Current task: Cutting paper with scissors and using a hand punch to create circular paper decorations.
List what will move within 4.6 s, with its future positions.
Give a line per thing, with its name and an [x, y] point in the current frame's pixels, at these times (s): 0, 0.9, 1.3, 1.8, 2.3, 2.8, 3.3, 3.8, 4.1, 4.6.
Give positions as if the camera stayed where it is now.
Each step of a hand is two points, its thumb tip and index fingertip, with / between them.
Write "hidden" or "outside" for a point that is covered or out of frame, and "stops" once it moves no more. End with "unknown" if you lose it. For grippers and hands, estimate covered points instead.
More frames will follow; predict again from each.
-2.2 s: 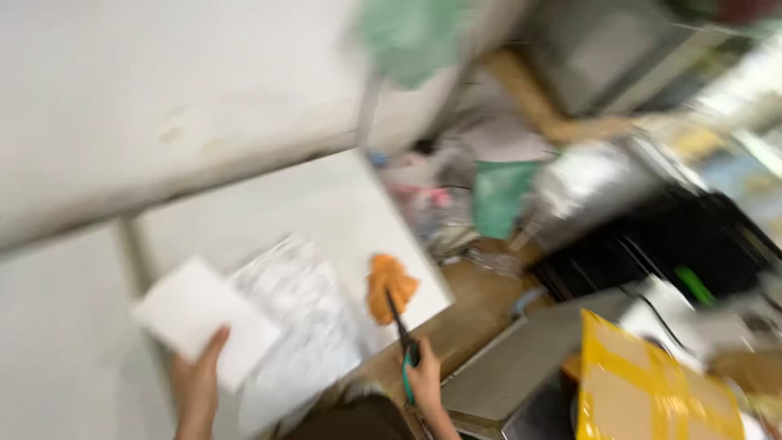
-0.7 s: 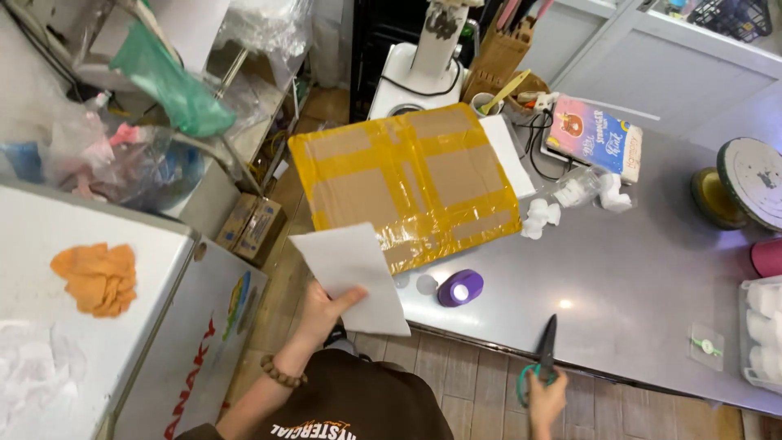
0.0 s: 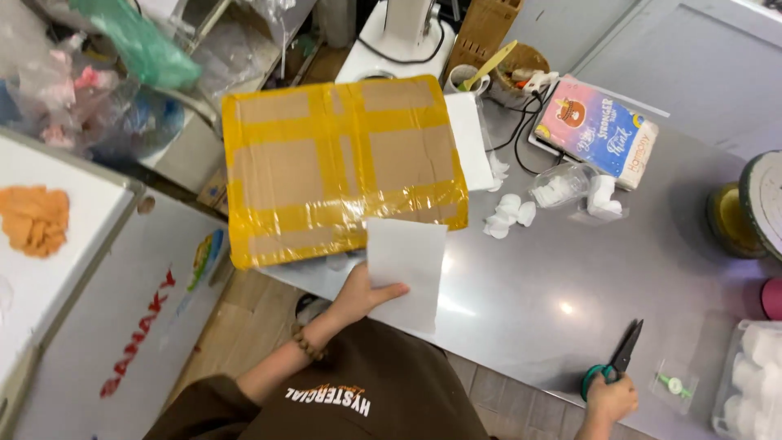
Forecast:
green-handled scissors: [616, 364] [668, 357] stops
white paper sheet: [406, 271] [451, 280] [455, 281] [510, 296] [466, 292] [467, 283] [449, 293] [447, 285] [442, 289] [447, 267]
purple hand punch: [402, 275] [402, 275] [402, 275] [402, 275] [417, 279] [430, 265] [436, 259] [436, 254] [430, 259] [440, 251]
left hand: [405, 289]/[405, 271] [450, 275]/[447, 272] [453, 275]/[453, 274] [517, 257]/[517, 243] [415, 261]/[410, 261] [432, 235]/[428, 229] [434, 230]/[429, 228] [430, 228]/[425, 226] [420, 234]/[418, 228] [437, 228]/[432, 230]
right hand: [598, 371]/[623, 374] [473, 276]/[489, 248] [471, 285]/[461, 280] [507, 299]/[502, 291] [465, 290]/[466, 290] [467, 280]/[470, 282] [444, 283]/[445, 285] [443, 281]/[444, 286] [445, 286]/[444, 285] [462, 270]/[466, 262]

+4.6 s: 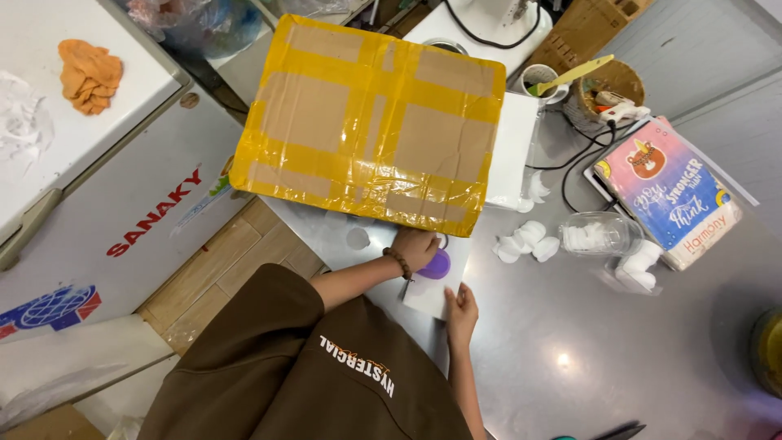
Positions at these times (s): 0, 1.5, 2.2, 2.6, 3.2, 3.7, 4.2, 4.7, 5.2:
white paper sheet: [435, 281] [452, 266] [460, 264] [498, 297] [491, 315] [481, 295] [472, 283] [446, 297] [449, 296]
left hand: [439, 240]/[433, 239] [439, 243]/[441, 239] [437, 244]/[440, 246] [480, 301]/[502, 287] [483, 297]/[493, 298] [450, 267]/[453, 262] [444, 238]/[445, 236] [447, 244]/[441, 244] [445, 245]/[441, 244]
right hand: [447, 290]/[456, 284] [464, 281]/[468, 271] [464, 281]/[472, 268] [527, 317]/[519, 287] [499, 338]/[506, 320] [480, 306]/[479, 302] [472, 293]/[471, 291] [449, 300]/[446, 297] [447, 306]/[445, 303]

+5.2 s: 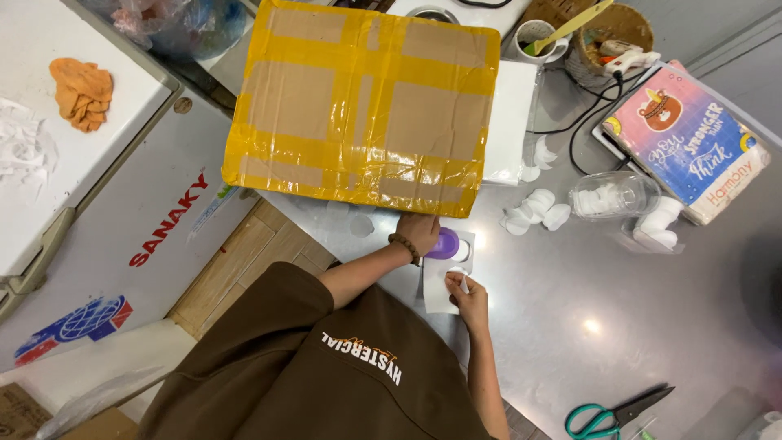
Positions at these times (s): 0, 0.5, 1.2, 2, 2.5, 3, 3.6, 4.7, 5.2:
white paper sheet: [447, 271] [445, 276] [442, 263] [446, 260] [444, 259] [444, 257] [446, 253] stops
purple hand punch: [441, 243] [441, 248] [439, 244] [439, 241] [437, 240] [439, 238] [441, 235] [427, 253] [427, 255]
left hand: [438, 220]/[434, 219] [437, 225]/[434, 223] [444, 221]/[437, 208] [444, 220]/[436, 215] [442, 218]/[433, 213] [441, 216]/[432, 216] [431, 214]/[433, 207] [429, 222]/[423, 221] [435, 240]/[422, 233]
right hand: [446, 282]/[445, 279] [445, 286]/[444, 283] [442, 262]/[454, 263] [440, 283]/[449, 267] [437, 279]/[443, 270] [437, 279]/[441, 271] [439, 279]/[444, 271] [452, 267]/[450, 264] [437, 275]/[439, 270]

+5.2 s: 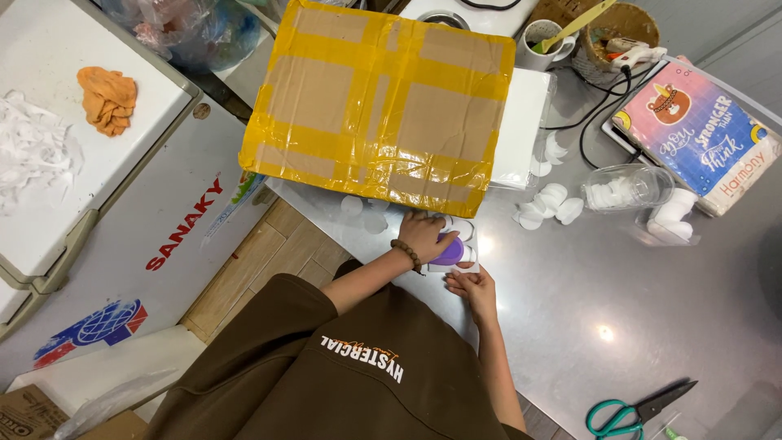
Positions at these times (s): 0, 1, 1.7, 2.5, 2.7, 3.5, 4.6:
white paper sheet: [462, 247] [464, 248] [465, 249] [461, 271] [398, 245] outside [68, 129]
purple hand punch: [447, 251] [448, 250] [446, 249] [411, 260] [411, 260] hidden [447, 226]
left hand: [455, 236]/[442, 229] [447, 229]/[440, 232] [448, 237]/[447, 221] [455, 272]/[465, 278] [380, 247]/[389, 247] [6, 122]/[20, 137] [394, 231]/[396, 220]
right hand: [457, 271]/[459, 266] [458, 268]/[457, 269] [468, 271]/[467, 270] [474, 304]/[474, 298] [438, 300]/[437, 291] [396, 267]/[399, 252] [464, 231]/[472, 212]

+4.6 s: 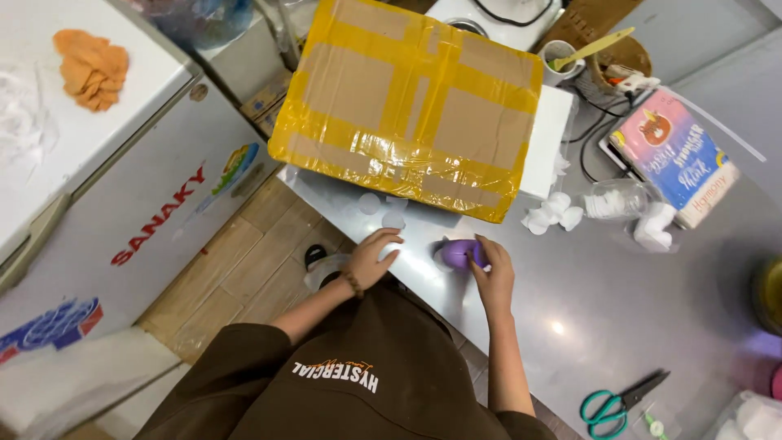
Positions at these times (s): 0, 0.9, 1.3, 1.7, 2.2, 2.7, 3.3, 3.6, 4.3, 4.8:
purple hand punch: [463, 254] [572, 314] [608, 326] stops
white paper circle: hidden [476, 256] [482, 257] [506, 262] [551, 277] [549, 282] [570, 315] [576, 313] [574, 296] [554, 289]
left hand: [397, 252]/[399, 241] [463, 264]/[465, 236] [465, 262]/[471, 242] [487, 270]/[481, 247] [452, 242]/[449, 225] [519, 298]/[526, 273] [529, 320]/[536, 309] [539, 321]/[543, 305] [541, 288]/[532, 279] [543, 271]/[541, 252]
right hand: [467, 255]/[474, 236] [530, 313]/[552, 299] [494, 280]/[502, 266] [502, 275]/[499, 272] [539, 284]/[539, 278] [528, 289]/[525, 283] [561, 310]/[519, 288] [570, 311]/[530, 284] [537, 291]/[537, 292] [521, 279]/[519, 282]

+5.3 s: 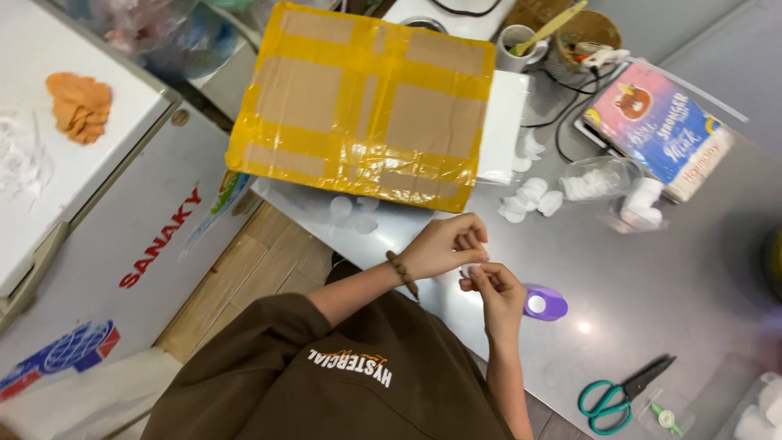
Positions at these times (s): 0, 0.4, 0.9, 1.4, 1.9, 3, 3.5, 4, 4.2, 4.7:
white paper circle: [474, 265] [467, 259] [510, 220] stops
white paper circle: hidden hidden [422, 248] [432, 241] [464, 245] [435, 243] [470, 259] [484, 276] stops
left hand: [482, 255]/[479, 242] [459, 248]/[460, 247] [421, 251]/[410, 235] [432, 251]/[424, 233] [455, 254]/[440, 234] [436, 255]/[416, 246] [478, 288]/[462, 267] [477, 290]/[484, 267] [477, 307]/[485, 272] [485, 308]/[473, 278]
right hand: [475, 270]/[473, 267] [457, 271]/[466, 256] [512, 232]/[520, 227] [445, 253]/[445, 243] [486, 256]/[481, 256] [455, 274]/[464, 264] [472, 279]/[481, 258] [486, 281]/[489, 263] stops

